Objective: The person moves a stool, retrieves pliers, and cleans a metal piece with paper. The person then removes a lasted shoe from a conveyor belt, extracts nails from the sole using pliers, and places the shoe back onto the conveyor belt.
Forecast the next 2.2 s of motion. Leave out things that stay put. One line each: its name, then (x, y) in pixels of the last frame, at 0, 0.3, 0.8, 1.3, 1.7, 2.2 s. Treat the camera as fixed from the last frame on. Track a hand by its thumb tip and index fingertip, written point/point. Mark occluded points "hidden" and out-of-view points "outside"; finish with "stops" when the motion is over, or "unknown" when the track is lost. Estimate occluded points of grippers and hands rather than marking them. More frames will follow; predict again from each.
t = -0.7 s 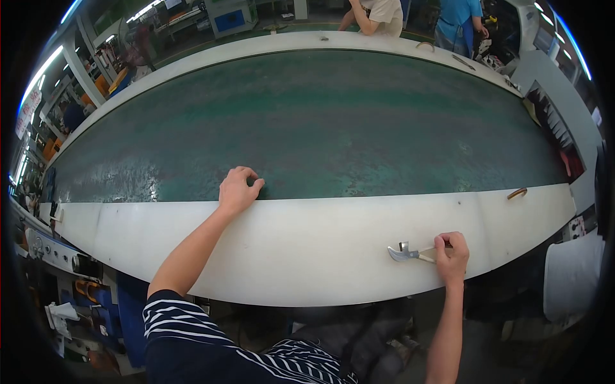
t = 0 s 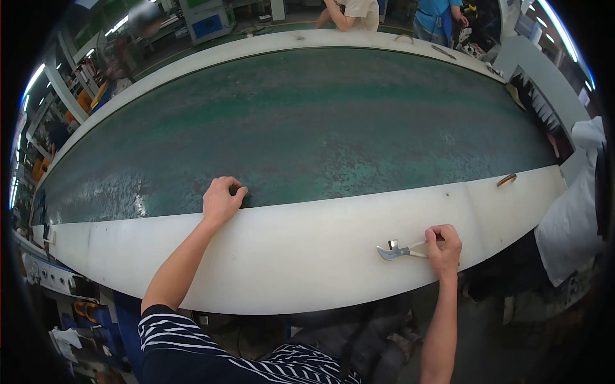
left hand: (244, 189)/(238, 189) (244, 188)/(238, 188) (372, 252)/(378, 248) outside (466, 375)/(477, 368) (339, 191)/(335, 180)

